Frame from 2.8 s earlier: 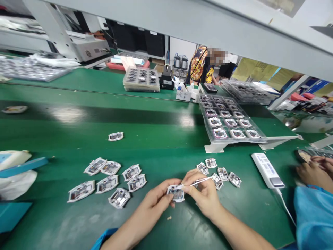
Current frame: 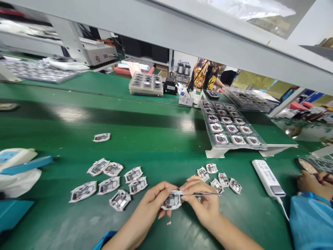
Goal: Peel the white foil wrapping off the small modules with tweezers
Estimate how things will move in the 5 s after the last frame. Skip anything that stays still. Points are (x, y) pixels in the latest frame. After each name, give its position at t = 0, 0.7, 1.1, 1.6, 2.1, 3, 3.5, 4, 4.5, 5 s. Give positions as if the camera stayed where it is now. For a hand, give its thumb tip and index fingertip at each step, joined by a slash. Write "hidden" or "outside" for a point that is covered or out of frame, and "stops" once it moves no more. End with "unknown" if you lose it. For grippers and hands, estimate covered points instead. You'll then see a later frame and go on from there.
metal tweezers: (200, 194) (197, 187) (199, 190) (200, 188) (200, 191) (224, 171) (228, 169) (220, 172) (202, 199) (199, 194)
small white-edged module: (172, 200) (172, 199) (173, 201) (174, 198) (173, 196) (175, 153) (161, 143) stops
small white-edged module: hidden hidden (196, 180) (196, 180) (196, 180) (196, 180) (198, 183) (184, 186) (174, 192) (174, 190)
left hand: (177, 187)/(177, 196) (180, 186)/(178, 195) (179, 188)/(178, 196) (178, 192)/(180, 193) (178, 188)/(179, 191) (181, 157)/(179, 153) (196, 188)/(203, 173) (186, 190)/(190, 178) (181, 202)/(180, 183) (179, 194)/(177, 185)
right hand: (183, 196)/(183, 197) (184, 191)/(185, 190) (183, 193)/(182, 194) (185, 189)/(185, 191) (183, 192)/(183, 192) (211, 169)/(213, 167) (215, 166)/(217, 165) (207, 171)/(208, 169) (183, 198)/(183, 199) (183, 194)/(183, 195)

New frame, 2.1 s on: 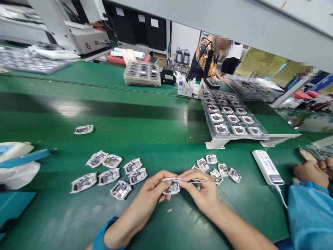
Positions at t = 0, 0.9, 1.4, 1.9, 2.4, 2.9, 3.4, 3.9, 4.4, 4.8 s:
metal tweezers: (199, 182) (223, 162) (228, 160) (219, 163) (201, 189) (198, 185) (199, 183) (197, 189) (200, 175) (202, 171)
small white-edged module: (172, 186) (174, 145) (160, 134) stops
small white-edged module: (196, 169) (196, 169) (197, 173) (184, 176) (173, 182) (173, 181) (176, 187) (174, 185) (174, 183) (175, 182)
left hand: (176, 178)/(178, 181) (180, 149)/(178, 145) (195, 178)/(202, 164) (185, 181)/(189, 169) (180, 191)/(179, 173) (177, 185)/(175, 176) (184, 189)/(179, 183) (182, 188)/(179, 178) (177, 181)/(179, 176) (180, 179)/(178, 175)
right hand: (182, 183)/(181, 183) (210, 160)/(212, 158) (215, 157)/(216, 156) (206, 162)/(207, 160) (181, 188)/(181, 189) (181, 185)/(181, 186) (182, 183)/(181, 184) (179, 188)/(177, 190) (185, 178)/(186, 178) (187, 174)/(188, 174)

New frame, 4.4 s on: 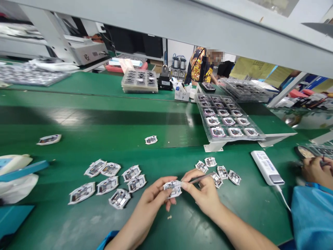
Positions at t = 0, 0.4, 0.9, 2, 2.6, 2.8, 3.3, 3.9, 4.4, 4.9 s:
left hand: (175, 186)/(178, 181) (178, 184)/(177, 180) (183, 190)/(179, 182) (180, 192)/(178, 182) (177, 182)/(176, 182) (176, 182)/(176, 181) (171, 181)/(175, 179) (173, 183)/(178, 183) (176, 188)/(178, 184) (177, 190)/(179, 184)

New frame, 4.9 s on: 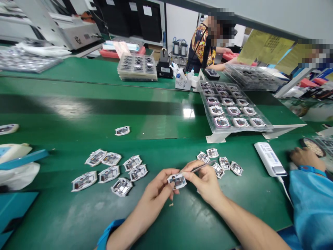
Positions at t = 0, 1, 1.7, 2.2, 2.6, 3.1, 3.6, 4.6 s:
metal tweezers: (198, 168) (199, 171) (199, 171) (201, 167) (201, 167) (200, 171) (198, 171) (199, 176)
small white-edged module: (177, 181) (176, 181) (176, 181) (172, 181) (171, 179) (174, 179) (175, 184) (172, 187)
left hand: (178, 180)/(180, 175) (177, 180)/(179, 171) (179, 177)/(181, 171) (178, 174)/(177, 173) (173, 172)/(176, 170) (176, 176)/(177, 170) (174, 174)/(178, 177) (173, 174)/(177, 180)
right hand: (183, 173)/(185, 173) (183, 175)/(185, 175) (182, 174)/(185, 174) (193, 168)/(194, 166) (193, 167)/(194, 166) (186, 174)/(188, 172) (183, 175)/(186, 172) (182, 180)/(183, 180)

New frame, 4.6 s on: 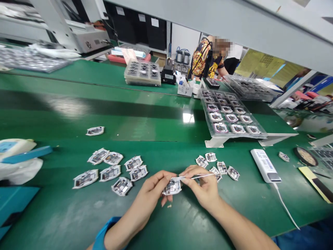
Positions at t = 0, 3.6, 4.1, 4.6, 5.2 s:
metal tweezers: (198, 176) hidden (206, 173) (195, 180) (196, 171)
small white-edged module: (172, 186) hidden (163, 125) stops
small white-edged module: hidden hidden (180, 167) (172, 184) (172, 183)

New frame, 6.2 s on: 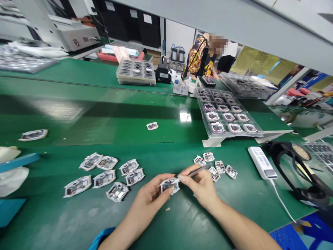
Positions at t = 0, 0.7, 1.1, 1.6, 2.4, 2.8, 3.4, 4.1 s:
left hand: (176, 188)/(175, 179) (176, 187)/(175, 177) (174, 179)/(174, 176) (170, 177)/(175, 177) (174, 182)/(177, 177) (176, 184)/(178, 178) (175, 186)/(178, 179) (173, 184)/(177, 178)

